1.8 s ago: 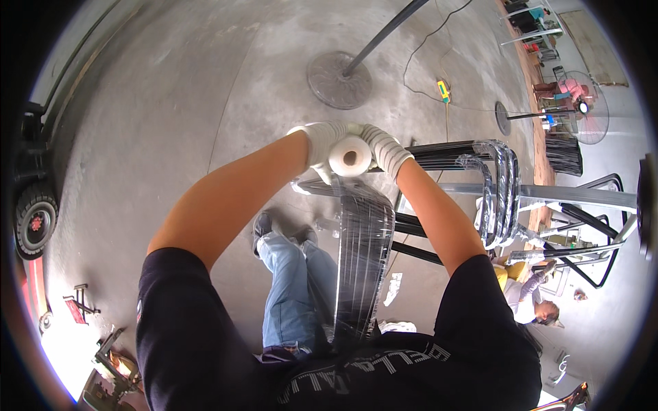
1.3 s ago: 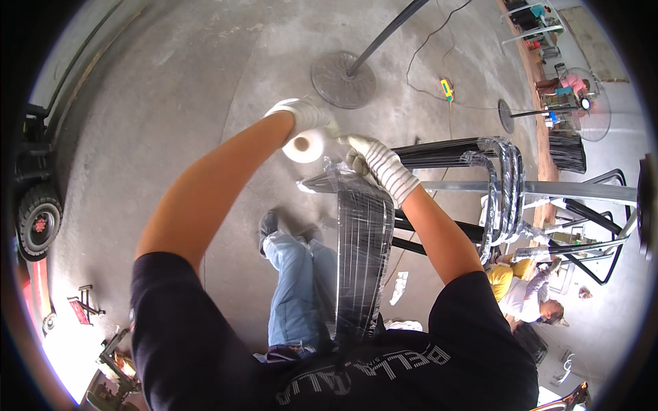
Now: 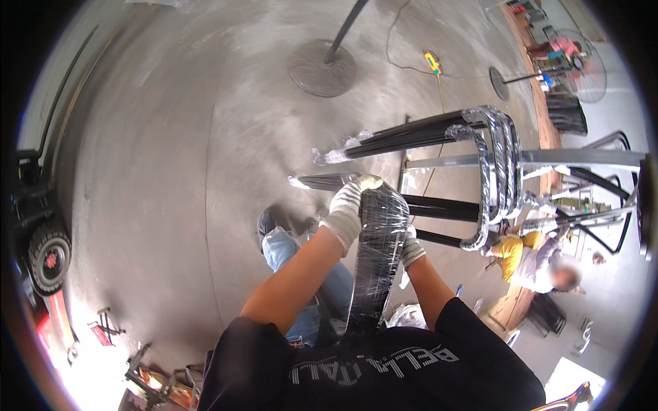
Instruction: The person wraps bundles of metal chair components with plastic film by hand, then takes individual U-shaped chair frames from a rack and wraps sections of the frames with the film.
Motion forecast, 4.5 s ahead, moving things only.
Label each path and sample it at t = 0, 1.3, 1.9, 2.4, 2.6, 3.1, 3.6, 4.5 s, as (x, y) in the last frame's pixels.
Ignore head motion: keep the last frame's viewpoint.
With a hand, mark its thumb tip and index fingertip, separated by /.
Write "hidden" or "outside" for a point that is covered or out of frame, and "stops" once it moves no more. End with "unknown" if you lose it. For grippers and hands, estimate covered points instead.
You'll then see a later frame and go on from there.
roll of clear plastic film: hidden (378, 317) (384, 287) (444, 308) (437, 324) (406, 337) (386, 356) (430, 372)
film-wrapped bundle of black chair frames: (378, 252) (338, 244) (393, 256) (448, 233) (452, 226) (448, 203) (462, 213) (499, 233)
left hand: (368, 174)/(376, 176) (317, 156)/(330, 167) (388, 232)/(402, 222) (439, 193)/(449, 196) (446, 182)/(456, 186) (451, 160)/(455, 167) (455, 232)/(472, 218) (561, 402)/(568, 399)
right hand: (391, 211)/(381, 212) (396, 313)/(387, 293) (403, 285)/(401, 269) (457, 307)/(449, 296) (449, 323)/(441, 315) (419, 339)/(412, 333) (402, 364)/(390, 349) (437, 375)/(435, 368)

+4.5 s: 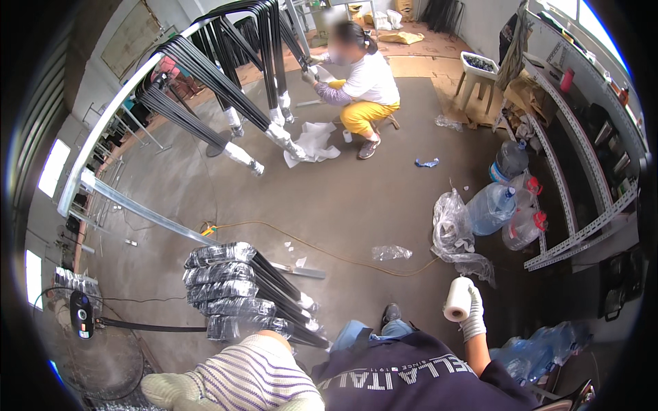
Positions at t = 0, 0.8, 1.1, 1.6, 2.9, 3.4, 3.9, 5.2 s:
roll of clear plastic film: (459, 299) (433, 195) (394, 141) (317, 83) (171, 119) (102, 146) (129, 229) (303, 229)
bundle of black U-shaped chair frames: (185, 92) (185, 92) (185, 92) (179, 97) (128, 161) (55, 244) (121, 378) (242, 398)
left hand: (272, 374)/(245, 344) (256, 100)/(248, 88) (235, 83)/(216, 82) (187, 49)/(197, 44) (86, 132)/(102, 111) (49, 181)/(59, 169) (130, 386)/(106, 347) (195, 386)/(187, 390)
right hand: (469, 286)/(461, 285) (444, 185)/(432, 187) (404, 128)/(387, 140) (320, 71)/(309, 88) (177, 113)/(163, 121) (109, 132)/(80, 160) (122, 204)/(119, 232) (303, 226)/(291, 223)

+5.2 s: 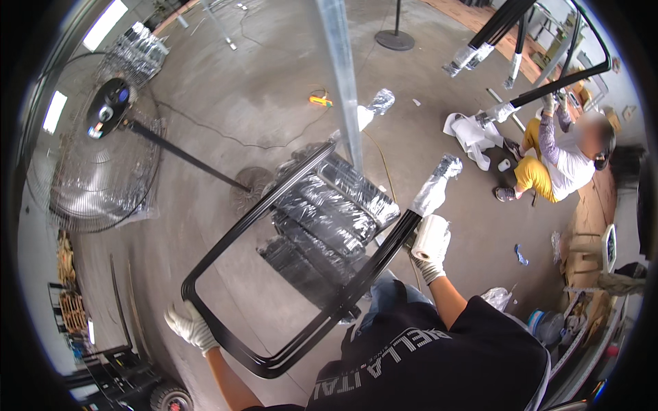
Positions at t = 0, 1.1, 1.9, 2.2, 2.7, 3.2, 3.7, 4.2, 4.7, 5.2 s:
roll of clear plastic film: (430, 238) (415, 260) outside (408, 393) (418, 371) (430, 348) (426, 348) (417, 334) (423, 330) (427, 337)
bundle of black U-shaped chair frames: (231, 334) (273, 350) outside outside outside (384, 408) (392, 393) (371, 372) (371, 366) (377, 359)
left hand: (192, 303)/(178, 302) (229, 269)/(223, 256) outside outside outside (345, 394)/(339, 391) (391, 383)/(380, 381) (376, 387)/(373, 357) (375, 374)/(364, 351) (396, 347)/(384, 350)
right hand: (430, 233)/(427, 222) (411, 251)/(400, 247) (407, 400)/(380, 402) (418, 381)/(403, 383) (427, 359)/(414, 361) (436, 333)/(424, 338) (438, 332)/(422, 340) (432, 317)/(412, 321) (431, 311)/(418, 316) (438, 318)/(422, 324)

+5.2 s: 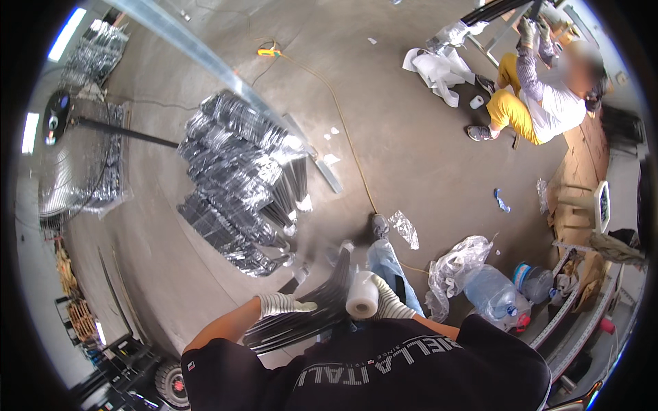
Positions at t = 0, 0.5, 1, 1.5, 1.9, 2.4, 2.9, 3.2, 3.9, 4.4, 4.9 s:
roll of clear plastic film: (363, 295) (381, 248) (381, 169) (382, 172) (393, 185) (403, 167) (444, 156) (450, 157) (457, 158) (358, 134) (431, 165)
bundle of black U-shaped chair frames: (300, 316) (322, 278) (314, 224) (317, 205) (315, 193) (311, 208) (319, 184) (316, 183) (301, 214) (299, 227) (325, 225)
left hand: (317, 304)/(314, 306) (329, 265)/(322, 257) (310, 201)/(302, 209) (341, 223)/(294, 186) (336, 211)/(297, 170) (354, 184)/(330, 148) (335, 205)/(307, 169) (327, 204)/(302, 168) (344, 236)/(344, 230) (315, 207)/(297, 202) (334, 199)/(311, 190)
right hand: (375, 273)/(359, 279) (392, 224)/(378, 233) (401, 151)/(388, 151) (403, 154)/(388, 157) (410, 164)/(386, 168) (413, 148)/(390, 161) (455, 141)/(433, 147) (461, 146)/(450, 146) (464, 144)/(446, 150) (369, 113)/(347, 125) (440, 146)/(415, 156)

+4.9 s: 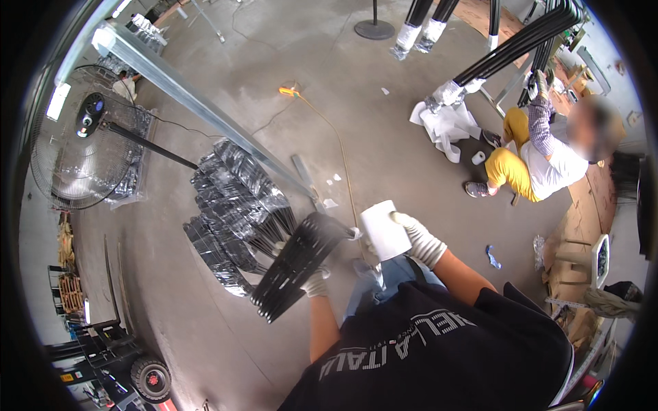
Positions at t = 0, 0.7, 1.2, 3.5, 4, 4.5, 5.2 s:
roll of clear plastic film: (385, 230) (459, 222) (461, 220) (441, 195) (444, 205) (449, 217) (442, 197)
bundle of black U-shaped chair frames: (296, 267) (294, 231) (287, 228) (331, 205) stops
left hand: (306, 246)/(287, 237) (297, 229)/(283, 219) (290, 226)/(277, 217) (415, 202)/(413, 185) (408, 192)/(404, 183) (391, 210)/(393, 205) (348, 208)/(356, 216)
right hand: (392, 214)/(373, 220) (475, 209)/(451, 214) (477, 208)/(455, 211) (471, 202)/(462, 180) (470, 203)/(452, 187) (465, 205)/(441, 204) (459, 184)/(434, 183)

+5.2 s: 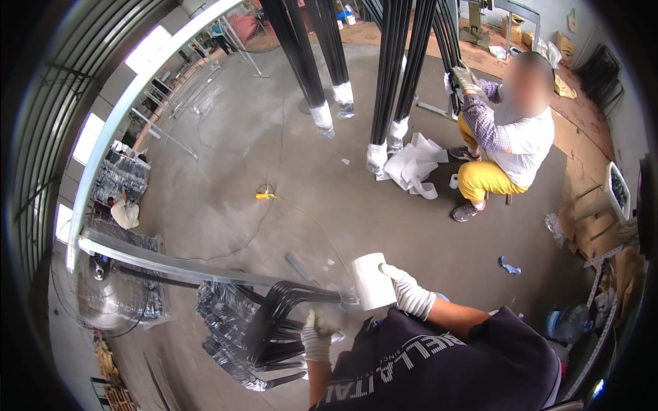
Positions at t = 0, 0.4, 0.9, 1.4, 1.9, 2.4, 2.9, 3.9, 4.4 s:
roll of clear plastic film: (373, 282) (367, 288) (414, 250) (374, 302) (365, 313) (363, 328) (359, 337) (342, 310) (343, 297)
bundle of black U-shaped chair frames: (269, 321) (269, 321) (269, 321) (269, 321) (269, 321) (269, 321) (269, 321) (267, 318) (262, 308)
left hand: (308, 310)/(317, 314) (314, 308)/(323, 309) (319, 305)/(329, 303) (320, 302)/(329, 299) (314, 310)/(324, 305) (314, 328)/(321, 328) (308, 336)/(315, 335) (270, 314)/(282, 298) (281, 336)/(286, 320)
right hand: (383, 265)/(365, 269) (375, 271)/(358, 275) (440, 238)/(407, 228) (379, 285)/(369, 292) (368, 298)/(358, 301) (365, 314)/(353, 321) (360, 326)/(354, 325) (338, 303)/(338, 297) (339, 292)/(338, 284)

